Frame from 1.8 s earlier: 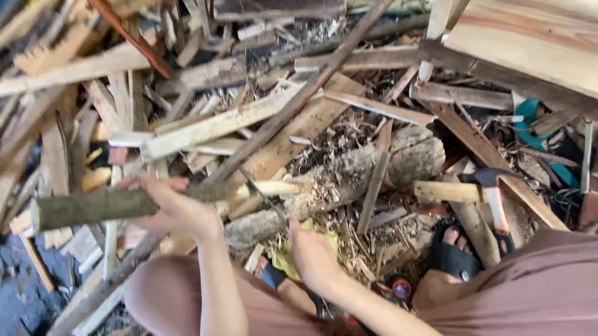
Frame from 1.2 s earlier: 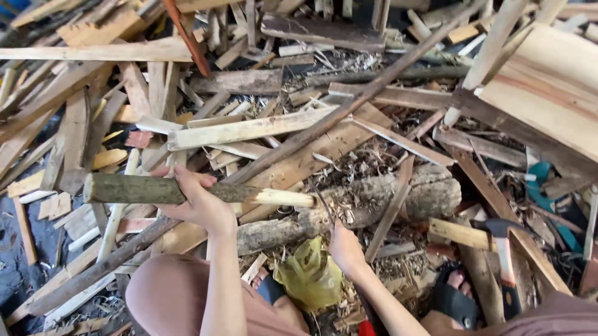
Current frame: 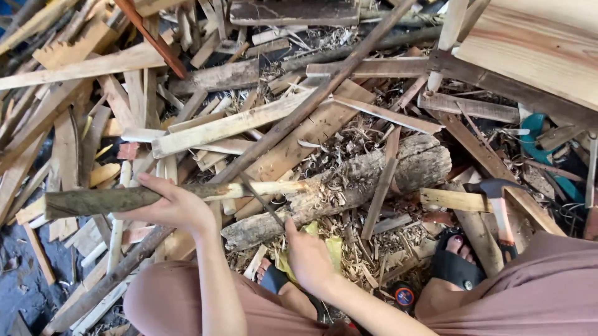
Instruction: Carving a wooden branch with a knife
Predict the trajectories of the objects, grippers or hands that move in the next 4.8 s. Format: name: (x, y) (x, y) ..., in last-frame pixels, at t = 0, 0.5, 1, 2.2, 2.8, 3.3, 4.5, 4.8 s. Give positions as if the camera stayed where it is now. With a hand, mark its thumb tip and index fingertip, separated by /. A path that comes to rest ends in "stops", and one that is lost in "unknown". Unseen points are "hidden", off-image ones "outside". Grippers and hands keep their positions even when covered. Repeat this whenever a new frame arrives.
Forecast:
wooden branch with a shaved end: (178, 195) (177, 194) (176, 200) (178, 195) (183, 200) (180, 201) (199, 197) (191, 200)
long curved knife with a dark handle: (284, 225) (302, 216) (304, 223) (270, 231) (300, 216) (326, 216) (290, 228) (318, 219)
left hand: (140, 177)/(108, 192) (133, 178)/(99, 210) (136, 187)/(117, 201) (136, 183)/(109, 199) (136, 189)/(110, 200) (135, 185)/(107, 207) (145, 187)/(160, 193) (147, 185)/(140, 181)
right hand: (302, 241)/(293, 222) (310, 233)/(306, 212) (311, 224)/(314, 211) (281, 252)/(281, 234) (313, 228)/(309, 216) (325, 227)/(326, 216) (286, 230)/(298, 223) (321, 227)/(328, 210)

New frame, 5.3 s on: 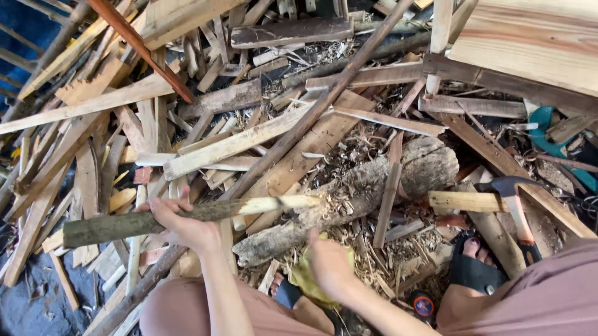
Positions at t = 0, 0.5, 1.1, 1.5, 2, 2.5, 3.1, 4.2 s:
wooden branch with a shaved end: (192, 216) (195, 212) (223, 162) (224, 163) (210, 201) (205, 201) (210, 197) (212, 193)
long curved knife with a dark handle: (309, 233) (297, 238) (348, 214) (349, 224) (366, 226) (340, 236) (348, 230) (341, 222)
left hand: (151, 200)/(147, 201) (159, 197)/(149, 201) (220, 133)/(200, 131) (222, 130)/(205, 124) (210, 180)/(179, 182) (199, 183)/(162, 192) (211, 176)/(184, 173) (206, 173)/(203, 177)
right hand: (309, 263)/(320, 228) (308, 250)/(305, 230) (354, 225)/(355, 208) (351, 235)/(355, 218) (366, 236)/(363, 208) (339, 247)/(338, 222) (348, 238)/(346, 222) (339, 230)/(341, 226)

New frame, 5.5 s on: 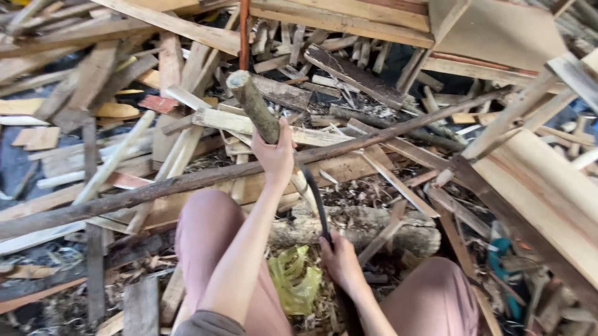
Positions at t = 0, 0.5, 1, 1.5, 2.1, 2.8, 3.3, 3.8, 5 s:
wooden branch with a shaved end: (278, 145) (275, 135) (269, 139) (259, 140) (274, 143) (263, 140) (261, 146) (263, 148) (266, 153)
long curved knife with a dark handle: (327, 238) (337, 240) (345, 241) (338, 240) (329, 239) (326, 241) (328, 241) (325, 239) (323, 238)
left hand: (287, 119)/(279, 115) (282, 115)/(278, 119) (265, 113)/(254, 107) (249, 109)/(225, 110) (290, 128)/(288, 139) (279, 127)/(277, 133) (271, 143)/(269, 149) (267, 130)/(267, 143) (257, 147)/(258, 157)
right hand: (323, 241)/(320, 243) (332, 241)/(333, 243) (343, 246)/(343, 243) (339, 252)/(336, 245) (328, 243)/(333, 227) (317, 244)/(314, 245) (324, 242)/(327, 233) (322, 242)/(323, 240) (327, 239)/(326, 234)

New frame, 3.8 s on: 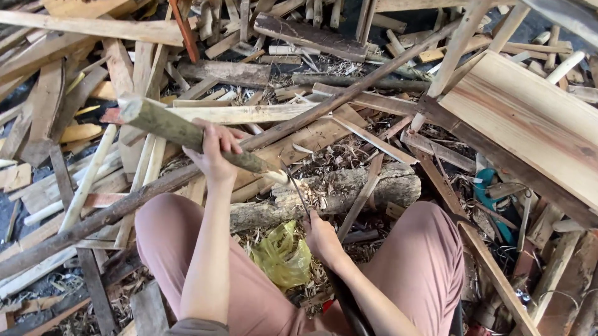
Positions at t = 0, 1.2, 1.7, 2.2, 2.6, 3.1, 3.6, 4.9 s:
wooden branch with a shaved end: (210, 145) (211, 150) (212, 154) (213, 153) (219, 166) (206, 161) (200, 160) (219, 164)
long curved knife with a dark handle: (309, 219) (306, 219) (295, 229) (294, 238) (305, 242) stops
left hand: (208, 125)/(215, 139) (197, 147)/(205, 155) (202, 149)/(211, 158) (182, 115)/(165, 108) (218, 131)/(187, 113) (194, 127)/(148, 104) (175, 124)/(157, 121) (182, 133)/(151, 120)
right hand: (306, 223)/(308, 221) (310, 220)/(309, 214) (295, 235)/(292, 214) (294, 249)/(301, 230) (301, 249)/(297, 251) (306, 258)/(307, 235) (296, 253)/(293, 239) (303, 258)/(302, 239)

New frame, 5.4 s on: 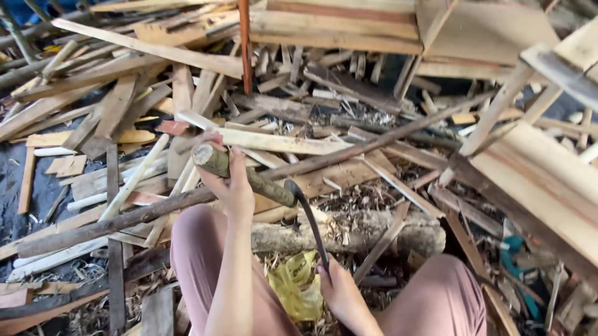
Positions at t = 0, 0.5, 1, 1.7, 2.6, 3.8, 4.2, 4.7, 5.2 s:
wooden branch with a shaved end: (257, 184) (256, 193) (248, 186) (252, 199) (252, 191) (246, 193) (243, 192) (242, 184) (246, 184)
long curved knife with a dark handle: (326, 264) (327, 266) (320, 269) (329, 264) (315, 268) (321, 262) (323, 259) (326, 257) (341, 251)
left hand: (238, 153)/(221, 148) (235, 159)/(224, 156) (219, 155)/(204, 148) (226, 177)/(214, 172) (221, 167)/(207, 148) (212, 165)/(200, 159) (208, 164)/(198, 158) (207, 155)/(187, 145) (213, 144)/(200, 144)
right hand: (321, 273)/(318, 269) (325, 276)/(329, 271) (320, 282)/(323, 273) (327, 269)/(329, 267) (316, 274)/(321, 263) (319, 264)/(320, 265) (320, 263)/(327, 254) (324, 261)/(326, 265) (329, 259)/(331, 251)

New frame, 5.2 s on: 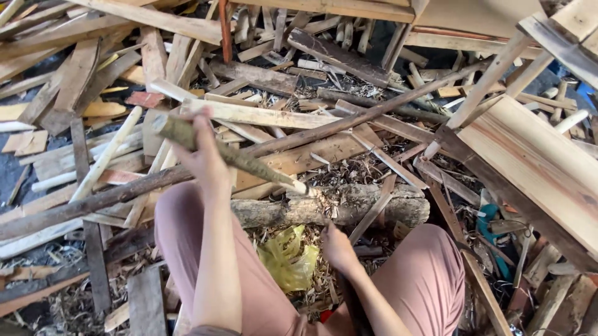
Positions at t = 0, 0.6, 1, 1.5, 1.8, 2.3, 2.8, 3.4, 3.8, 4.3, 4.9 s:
wooden branch with a shaved end: (238, 159) (271, 117) (272, 117) (237, 125) (231, 129) (198, 136) (198, 178) (214, 177) (192, 135) (265, 133) (200, 126)
long curved knife with a dark handle: (330, 229) (329, 211) (322, 209) (315, 216) (322, 223) (333, 229) (335, 245) (335, 245) (349, 233) (340, 229) (340, 235)
left hand: (202, 115)/(188, 115) (271, 88)/(236, 68) (276, 91)/(241, 70) (225, 101)/(190, 95) (217, 106)/(179, 99) (139, 108)/(155, 98) (60, 153)/(76, 131) (78, 148)/(93, 132) (137, 124)/(157, 112) (270, 109)/(268, 110) (218, 104)/(215, 107)
right hand: (320, 236)/(321, 229) (323, 209)/(319, 218) (315, 211)/(314, 217) (309, 218)/(313, 224) (317, 227)/(322, 229) (324, 229)/(327, 237) (384, 192)/(335, 191) (332, 208)/(326, 211) (340, 200)/(337, 204) (336, 208)/(329, 211) (358, 217)/(364, 221)

